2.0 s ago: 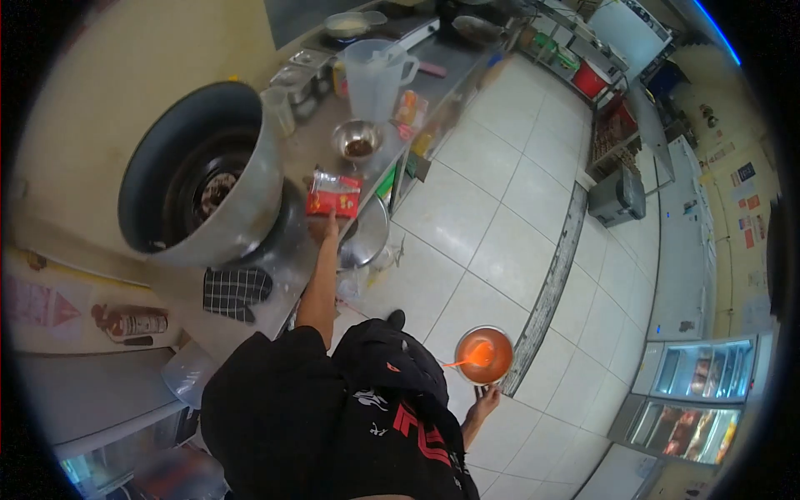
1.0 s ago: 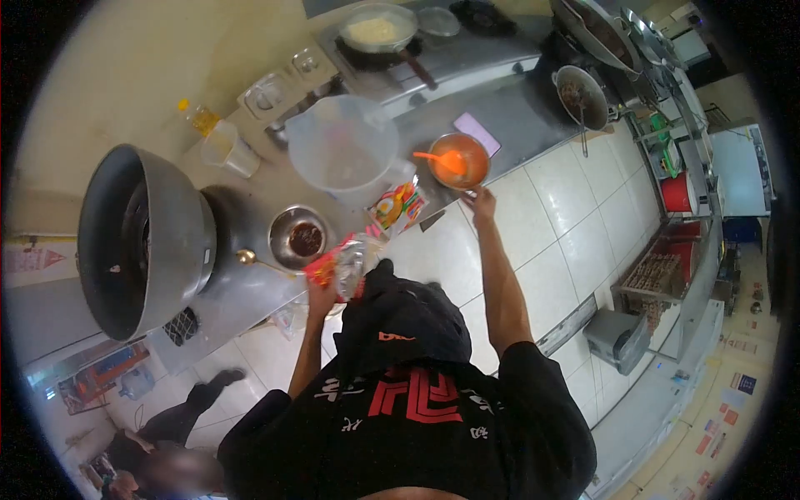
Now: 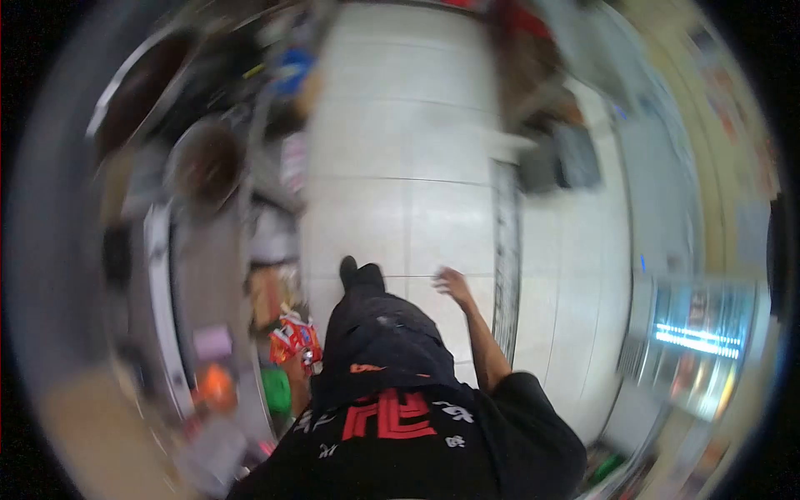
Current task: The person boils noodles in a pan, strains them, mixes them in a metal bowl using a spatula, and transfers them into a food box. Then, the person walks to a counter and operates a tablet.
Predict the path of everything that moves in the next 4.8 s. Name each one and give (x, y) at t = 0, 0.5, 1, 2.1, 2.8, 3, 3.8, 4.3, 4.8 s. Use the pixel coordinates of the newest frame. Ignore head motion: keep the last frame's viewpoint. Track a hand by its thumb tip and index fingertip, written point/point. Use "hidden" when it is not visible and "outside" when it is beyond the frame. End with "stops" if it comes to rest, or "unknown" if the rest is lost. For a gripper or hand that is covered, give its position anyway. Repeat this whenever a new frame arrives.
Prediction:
red foil noodle wrapper: (295, 337) (394, 127) (538, 110) (595, 185) (576, 176) (576, 176) (576, 176) hidden hidden
left hand: (306, 349)/(297, 340) (419, 122)/(416, 111) (563, 104)/(562, 102) (619, 175)/(614, 177) (596, 181)/(589, 180) (612, 187)/(607, 185) (581, 165)/(572, 172) (523, 193)/(515, 196) (485, 272)/(479, 276)
right hand: (446, 269)/(439, 271) (489, 264)/(483, 271) (556, 226)/(548, 220) (603, 217)/(593, 214) (606, 213)/(599, 210) (613, 207)/(605, 204) (572, 164)/(560, 169) (487, 173)/(481, 172) (415, 214)/(410, 213)

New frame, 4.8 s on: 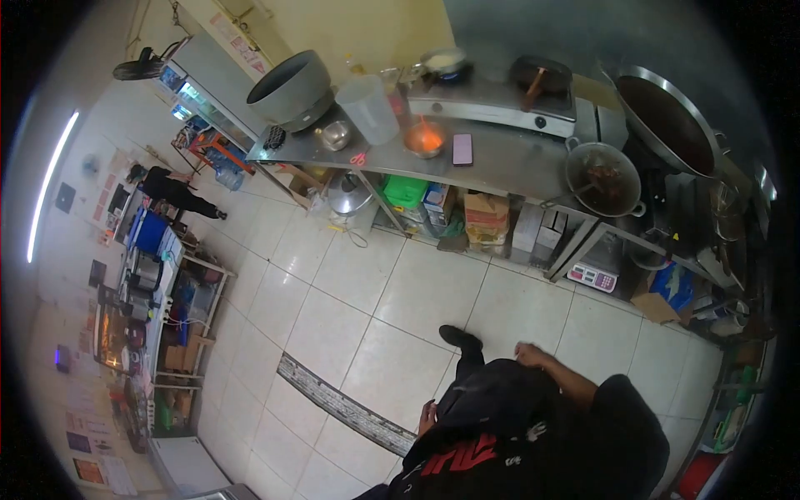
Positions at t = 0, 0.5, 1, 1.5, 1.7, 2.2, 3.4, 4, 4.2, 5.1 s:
left hand: (435, 406)/(432, 400) (367, 285)/(376, 291) (364, 277)/(369, 288) (313, 239)/(326, 248) (320, 210)/(330, 220) (304, 236)/(308, 244) (346, 228)/(351, 237) (355, 165)/(355, 175) (366, 174)/(370, 180) (359, 194)/(368, 182)
right hand: (516, 359)/(518, 356) (478, 306)/(482, 310) (454, 286)/(459, 291) (371, 174)/(377, 181) (339, 157)/(341, 165) (332, 183)/(338, 188) (462, 93)/(469, 92) (380, 159)/(387, 165) (389, 162)/(394, 165) (371, 167)/(375, 170)

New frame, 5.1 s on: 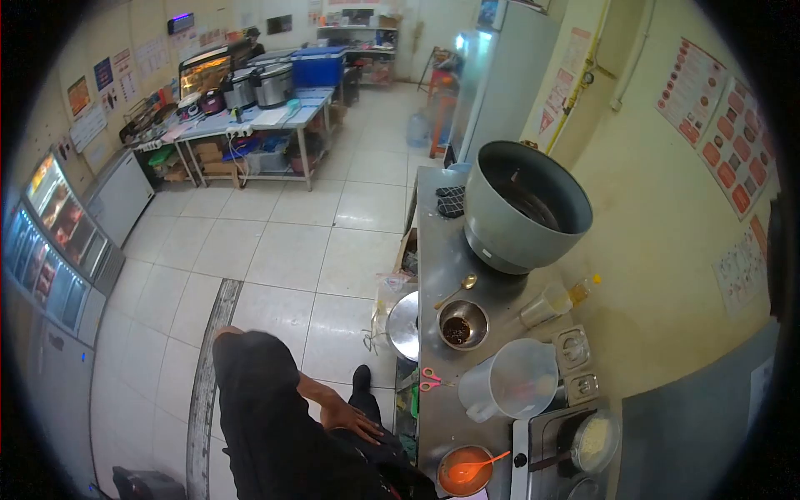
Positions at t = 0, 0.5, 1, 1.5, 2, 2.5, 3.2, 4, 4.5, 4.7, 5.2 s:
left hand: (348, 447)/(375, 444) (346, 446)/(375, 444) (332, 442)/(366, 440) (272, 377)/(307, 373) (284, 257)/(286, 257) (295, 219)/(293, 225) (320, 126)/(320, 137) (348, 103)/(344, 109) (359, 88)/(359, 89) (373, 77)/(374, 77) (376, 78)/(372, 81)
right hand: (401, 438)/(402, 437) (407, 436)/(407, 435) (415, 436)/(414, 435) (368, 350)/(371, 353) (320, 242)/(324, 248) (354, 156)/(360, 158) (368, 148)/(368, 152) (387, 84)/(388, 86) (397, 88)/(396, 90) (401, 88)/(399, 90) (403, 61)/(403, 63)

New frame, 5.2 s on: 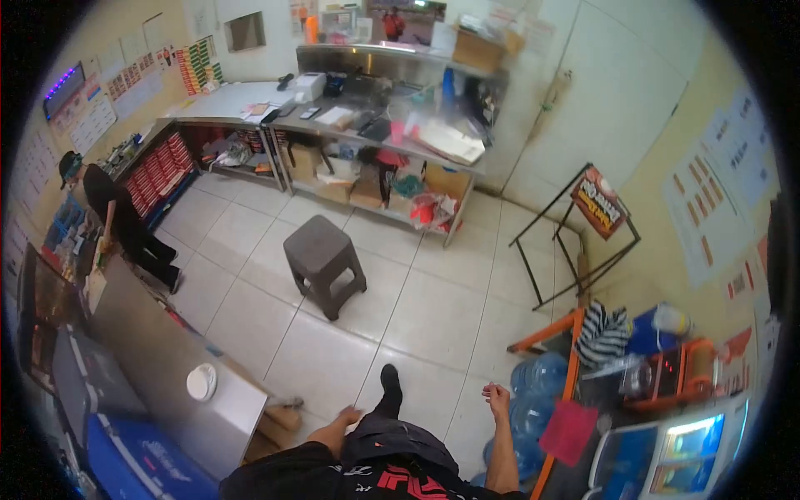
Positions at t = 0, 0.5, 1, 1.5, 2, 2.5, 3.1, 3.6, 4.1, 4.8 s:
left hand: (367, 411)/(357, 404) (354, 296)/(350, 297) (355, 200)/(356, 204) (319, 169)/(320, 174) (321, 115)/(322, 116) (318, 137)/(319, 139) (313, 175)/(314, 178) (312, 152)/(312, 156) (318, 162)/(318, 164) (317, 153)/(317, 156)
right hand: (490, 387)/(484, 390) (451, 337)/(447, 344) (430, 219)/(429, 225) (372, 142)/(380, 134) (371, 126)/(385, 121) (373, 113)/(379, 111) (373, 117)/(376, 117) stops

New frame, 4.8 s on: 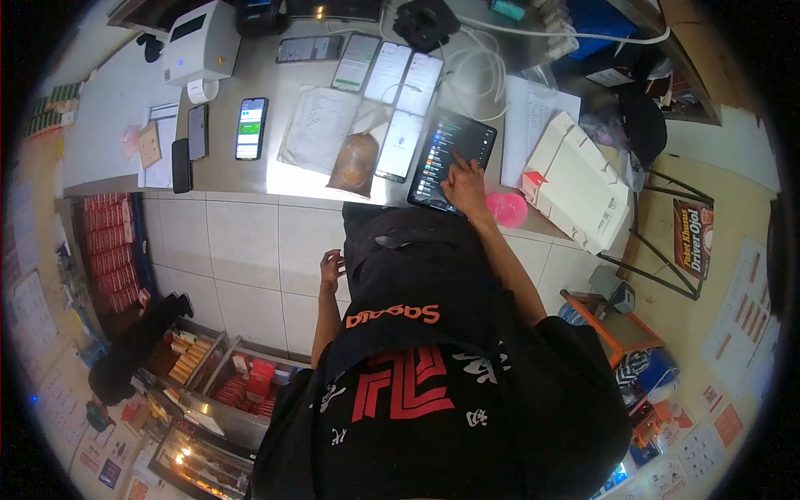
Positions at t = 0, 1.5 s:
left hand: (338, 254)/(339, 250) (374, 181)/(352, 159)

